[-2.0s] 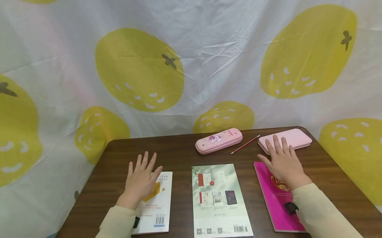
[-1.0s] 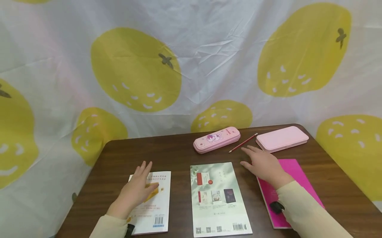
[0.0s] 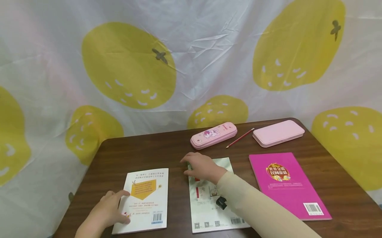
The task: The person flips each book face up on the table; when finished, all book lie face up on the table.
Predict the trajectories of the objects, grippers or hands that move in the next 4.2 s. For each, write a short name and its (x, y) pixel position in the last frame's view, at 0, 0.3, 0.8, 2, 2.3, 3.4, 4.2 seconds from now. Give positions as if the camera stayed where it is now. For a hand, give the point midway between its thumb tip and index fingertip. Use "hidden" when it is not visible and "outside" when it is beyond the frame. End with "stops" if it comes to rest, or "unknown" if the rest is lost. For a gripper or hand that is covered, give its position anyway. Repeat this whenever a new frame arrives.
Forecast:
white book with orange bear cover: (143, 200) (143, 200) (143, 200) (142, 198) (139, 197) (134, 169) (143, 176)
left hand: (136, 203) (131, 209) (128, 214) (126, 216) (123, 218) (107, 184) (116, 182)
right hand: (186, 165) (178, 168) (168, 171) (168, 170) (168, 169) (171, 149) (174, 159)

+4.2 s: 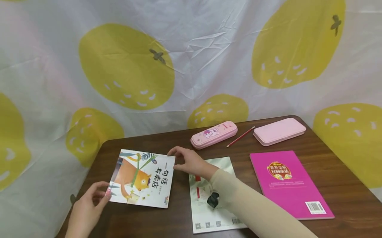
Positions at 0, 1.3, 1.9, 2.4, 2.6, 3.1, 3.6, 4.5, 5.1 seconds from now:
white book with orange bear cover: (143, 178) (149, 188) (149, 188) (149, 188) (148, 188) (149, 188) (147, 189) stops
left hand: (117, 184) (131, 188) (138, 174) (138, 176) (136, 178) (134, 184) (131, 189) (127, 207) (130, 207)
right hand: (174, 159) (173, 178) (174, 195) (173, 198) (174, 195) (179, 184) (179, 175) (174, 166) (174, 167)

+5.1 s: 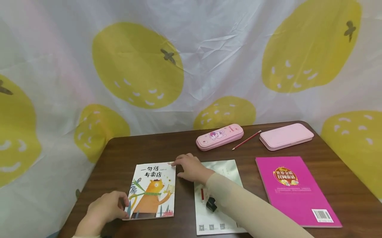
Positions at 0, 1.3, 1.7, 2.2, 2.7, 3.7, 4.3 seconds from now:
white and pale green magazine: (220, 196) (220, 196) (220, 196) (221, 196) (219, 197) (208, 172) (210, 167)
left hand: (134, 205) (203, 213) (203, 217) (202, 218) (201, 221) (177, 195) (176, 185)
right hand: (178, 167) (235, 165) (234, 166) (235, 166) (236, 166) (238, 151) (241, 144)

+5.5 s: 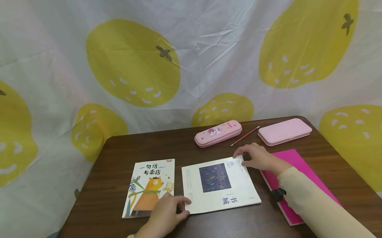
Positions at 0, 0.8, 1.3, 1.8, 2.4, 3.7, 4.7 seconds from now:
left hand: (193, 203) (187, 171) (188, 172) (187, 176) (187, 186) (198, 211) (239, 197)
right hand: (237, 159) (247, 184) (248, 189) (248, 183) (245, 172) (232, 155) (290, 152)

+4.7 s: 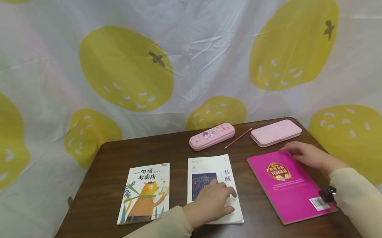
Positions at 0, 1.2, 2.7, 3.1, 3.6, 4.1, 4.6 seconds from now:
magenta book: (288, 184) (288, 184) (282, 181) (278, 167) (278, 157) (282, 168) (280, 178)
left hand: (234, 198) (278, 211) (263, 203) (253, 186) (254, 175) (254, 176) (256, 187)
right hand: (282, 153) (285, 157) (292, 153) (292, 145) (296, 134) (296, 147) (290, 157)

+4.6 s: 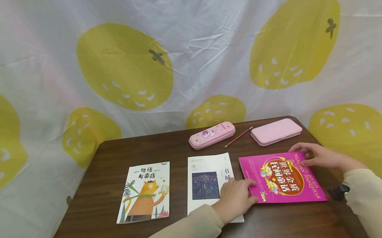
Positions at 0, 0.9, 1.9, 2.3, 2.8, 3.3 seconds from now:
magenta book: (280, 177) (280, 179) (282, 180) (280, 181) (281, 184) (286, 184)
left hand: (256, 186) (255, 184) (247, 169) (247, 176) (251, 188) (264, 201)
right hand: (290, 156) (297, 166) (306, 183) (307, 178) (301, 166) (291, 158)

